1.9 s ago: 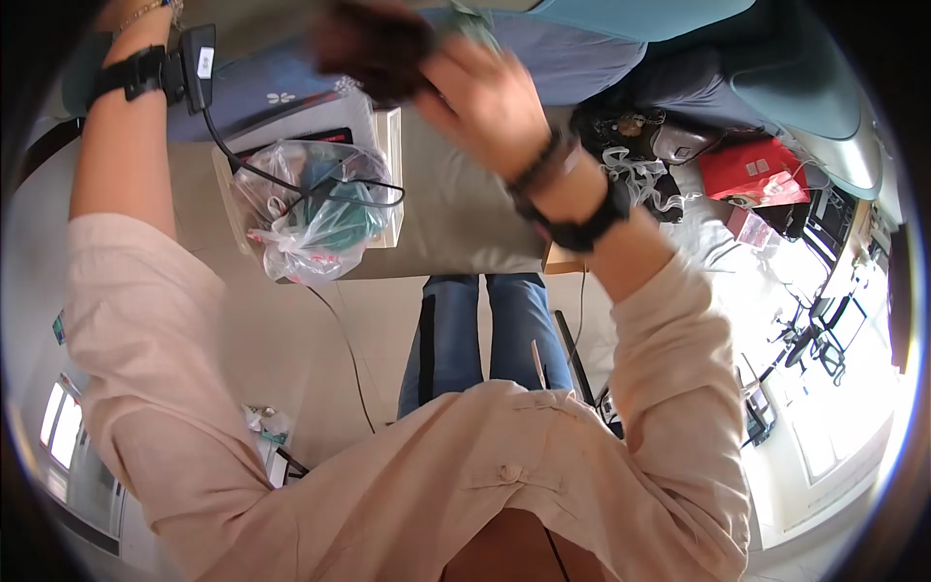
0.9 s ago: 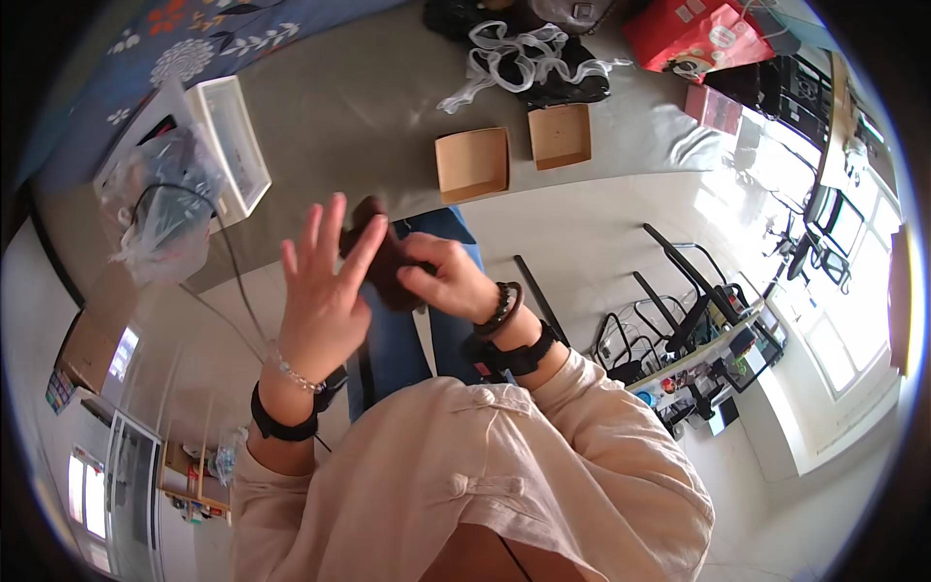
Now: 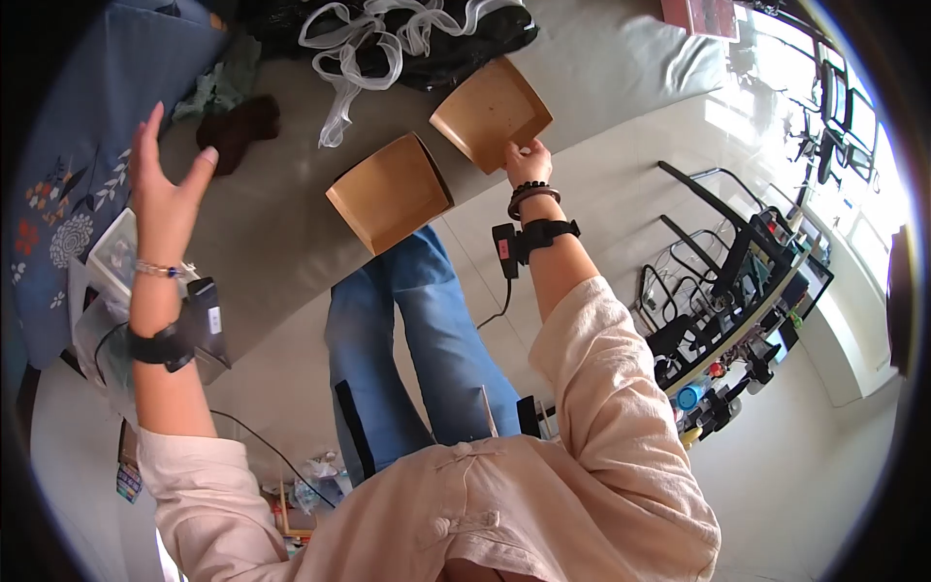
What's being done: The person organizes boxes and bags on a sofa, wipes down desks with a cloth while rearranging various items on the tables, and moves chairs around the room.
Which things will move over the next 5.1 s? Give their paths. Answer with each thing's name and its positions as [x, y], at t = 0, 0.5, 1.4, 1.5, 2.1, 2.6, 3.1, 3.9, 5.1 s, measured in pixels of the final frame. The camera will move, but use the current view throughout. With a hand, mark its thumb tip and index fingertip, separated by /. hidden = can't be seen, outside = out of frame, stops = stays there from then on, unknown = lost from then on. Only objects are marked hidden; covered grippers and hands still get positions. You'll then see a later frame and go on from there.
dark brown cloth: [237, 131] [237, 131] [237, 131] [237, 131] [237, 131] [237, 131] [237, 131] [237, 131] [268, 192]
brown paper tray with crumbs: [490, 115] [457, 176] [336, 275] [316, 302] [287, 326] [409, 212] [400, 202] [294, 366] [291, 376]
brown paper tray: [388, 192] [388, 192] [388, 192] [388, 192] [388, 192] [388, 192] [388, 192] [283, 364] [273, 385]
white ribbon: [371, 47] [371, 47] [371, 47] [371, 47] [371, 47] [371, 47] [371, 47] [354, 100] [321, 259]
right hand: [506, 141]/[512, 144] [498, 197]/[496, 197] [385, 272]/[402, 280] [359, 289]/[375, 296] [325, 305]/[346, 312] [444, 199]/[446, 183] [425, 190]/[434, 185] [355, 105]/[357, 98] [253, 213]/[240, 186]

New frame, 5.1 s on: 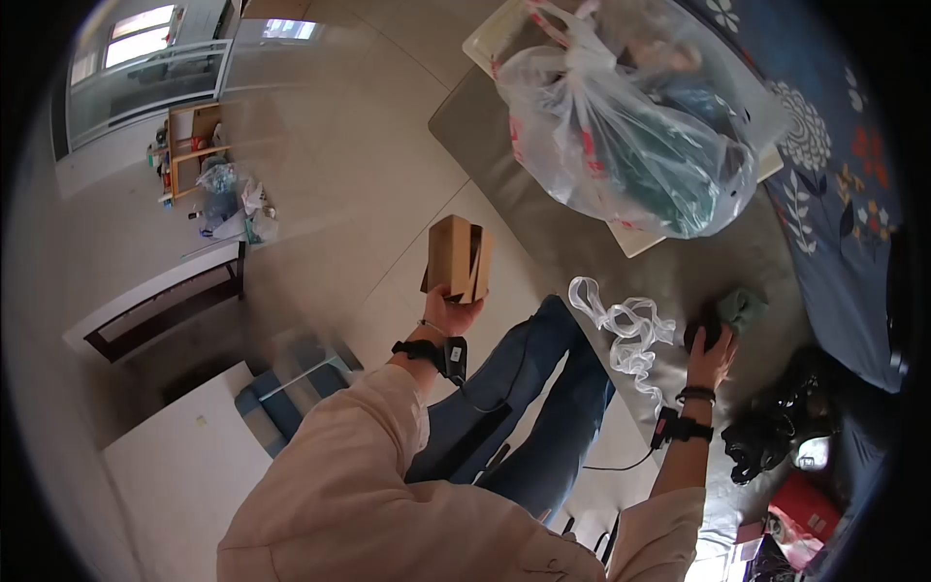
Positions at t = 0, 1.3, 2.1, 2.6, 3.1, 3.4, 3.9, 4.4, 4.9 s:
dark brown cloth: [704, 326] [655, 290] [652, 279] stops
green cloth: [742, 308] [727, 314] [714, 318] stops
brown paper tray with crumbs: [454, 259] [356, 124] stops
brown paper tray: [471, 265] [341, 131] stops
black plastic bag: [759, 441] [759, 441] [768, 442] [736, 380] [713, 329] [755, 363] [729, 333] [650, 378] [649, 393]
white wrapper: hidden hidden hidden [789, 464] [762, 431] [744, 434] [361, 170] [480, 218] [480, 218]
left hand: [455, 281]/[470, 271] [637, 309]/[638, 288] [723, 387]/[733, 362] [721, 289]/[720, 283] [711, 324]/[689, 298] [719, 405]/[730, 366] [417, 234]/[398, 220] [619, 375]/[628, 347] [630, 310]/[617, 299]
right hand: [704, 329]/[726, 320] [729, 339]/[744, 335] [753, 472]/[753, 469] [654, 501]/[691, 471] [752, 434]/[747, 426] [746, 473]/[742, 455] [656, 410]/[675, 388] [630, 418]/[649, 400] [650, 481]/[669, 465]

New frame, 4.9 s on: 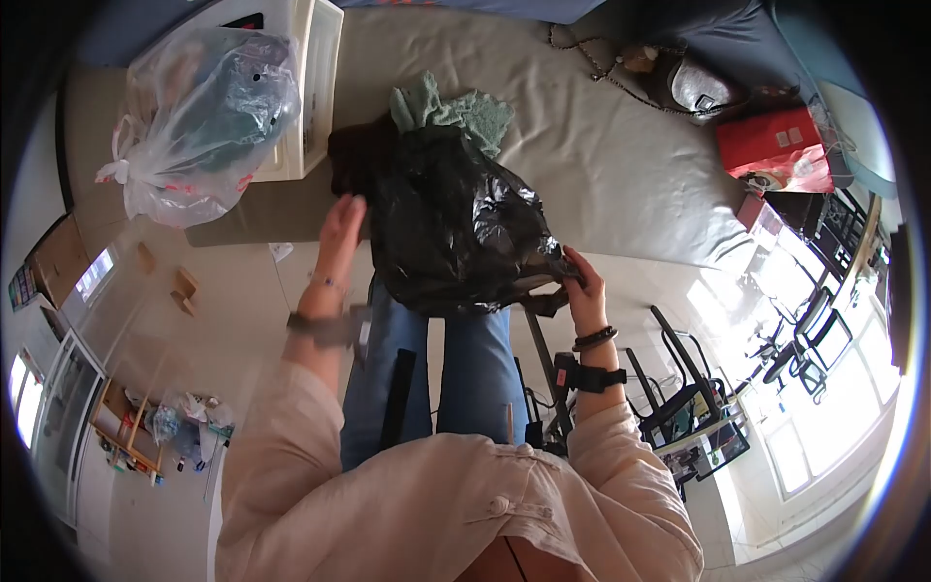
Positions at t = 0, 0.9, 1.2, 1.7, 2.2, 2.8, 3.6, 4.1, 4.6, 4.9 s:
black plastic bag: [463, 226] [543, 321] [614, 507] outside [553, 510] [171, 373] [206, 320] stops
red gift bag: [772, 148] [772, 148] [772, 148] [772, 148] [772, 148] [772, 148] [772, 148] [772, 148] [772, 147] [788, 221]
left hand: [351, 203]/[355, 204] [479, 377]/[487, 337] [402, 517]/[393, 490] unknown
right hand: [565, 277]/[565, 248] [590, 382]/[577, 341] [751, 431]/[765, 419] unknown

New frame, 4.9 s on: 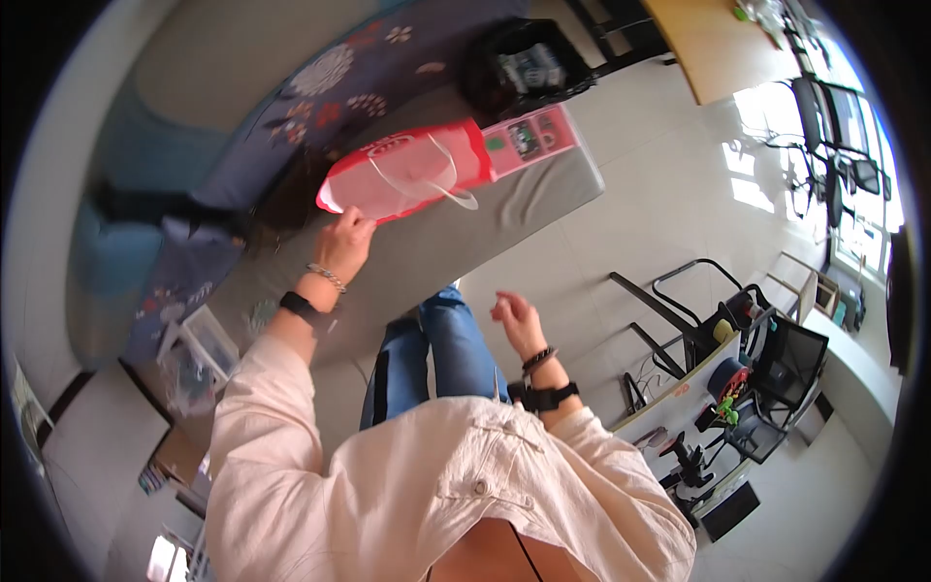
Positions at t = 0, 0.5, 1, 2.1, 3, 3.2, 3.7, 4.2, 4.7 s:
red gift bag: [407, 172] [383, 257] [218, 284] [347, 204] [339, 218] [336, 213] [335, 212] [321, 197] [321, 197]
box lined with black bag: [524, 70] [524, 70] [524, 70] [529, 64] [438, 98] [432, 97] [432, 97] [439, 110] [389, 205]
small drink carton: hidden hidden hidden [533, 73] [533, 73] [443, 108] [459, 94] [435, 118] [406, 190]
left hand: [372, 227]/[372, 227] [309, 335]/[311, 329] [175, 391]/[166, 391] [312, 247]/[307, 252] [317, 272]/[297, 262] [317, 267]/[297, 256] [317, 278]/[286, 266] [332, 309]/[305, 300] [397, 300]/[357, 268]
right hand: [499, 301]/[497, 294] [461, 281]/[468, 267] [387, 350]/[387, 310] [505, 101]/[512, 96] [446, 120]/[455, 104] [451, 120]/[457, 95] [471, 105]/[462, 85] [463, 151]/[457, 136] [451, 247]/[448, 241]

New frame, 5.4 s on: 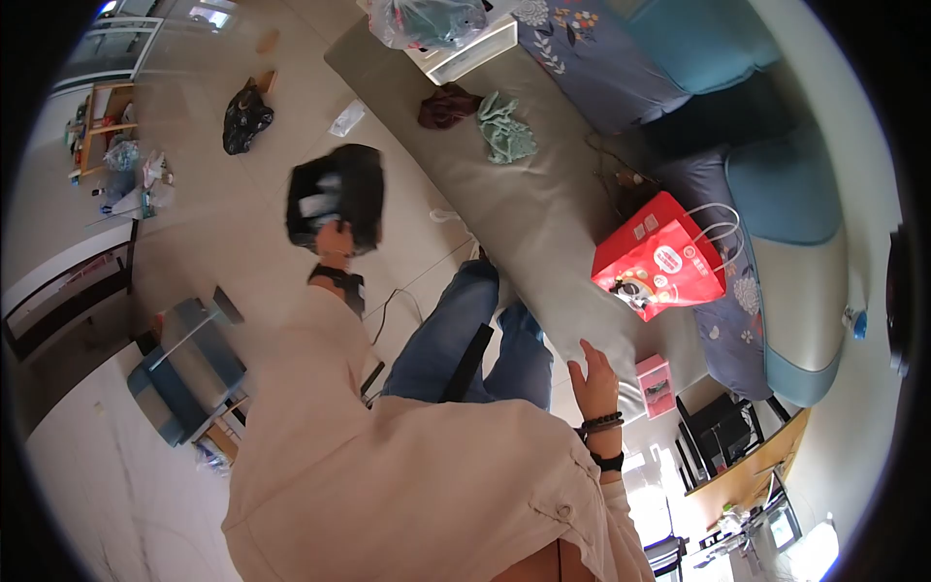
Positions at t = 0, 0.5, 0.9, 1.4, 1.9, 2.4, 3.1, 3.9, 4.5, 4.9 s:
green cloth: [505, 129] [505, 129] [505, 129] [505, 129] [505, 129] [505, 129] [505, 129] [541, 229] [529, 258] [547, 256]
box lined with black bag: [336, 199] [327, 189] [339, 171] [399, 131] [389, 119] [459, 154] [416, 127] stops
pink drawer organizer: [655, 386] [655, 386] [655, 386] [655, 386] [655, 386] [652, 388] [552, 333] [577, 207] [561, 224] [555, 219]
left hand: [345, 220]/[336, 226] [307, 215]/[308, 216] [320, 190]/[321, 191] [428, 146]/[417, 152] [437, 143]/[418, 127] [534, 242]/[537, 220] [516, 200]/[503, 186] [546, 247]/[552, 228] [525, 249]/[524, 251] [532, 243]/[528, 248]

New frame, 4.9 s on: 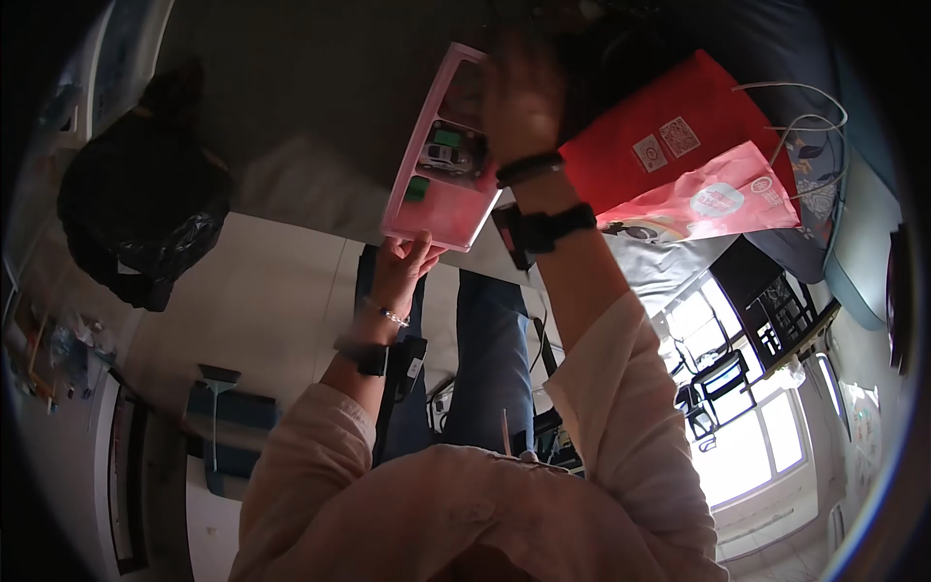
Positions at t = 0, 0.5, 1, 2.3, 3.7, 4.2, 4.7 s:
green cloth: [468, 211] [505, 196] [347, 234] [665, 384] [664, 405] [635, 406] [671, 404]
red gift bag: [684, 157] [684, 157] [684, 157] [684, 157] [684, 157] [672, 202] [681, 357]
pink drawer organizer: [448, 148] [463, 141] [437, 227] [750, 402] [803, 365] stops
left hand: [426, 231]/[427, 228] [417, 215]/[407, 200] [368, 305]/[354, 313] [754, 419]/[750, 399] [688, 304]/[681, 290] [723, 268]/[734, 246] [673, 472]/[685, 469]
right hand: [482, 84]/[486, 49] [514, 210]/[524, 175] [403, 288]/[370, 259] [728, 438]/[733, 406] [705, 417]/[701, 406] [677, 414]/[678, 396] [716, 428]/[707, 424]

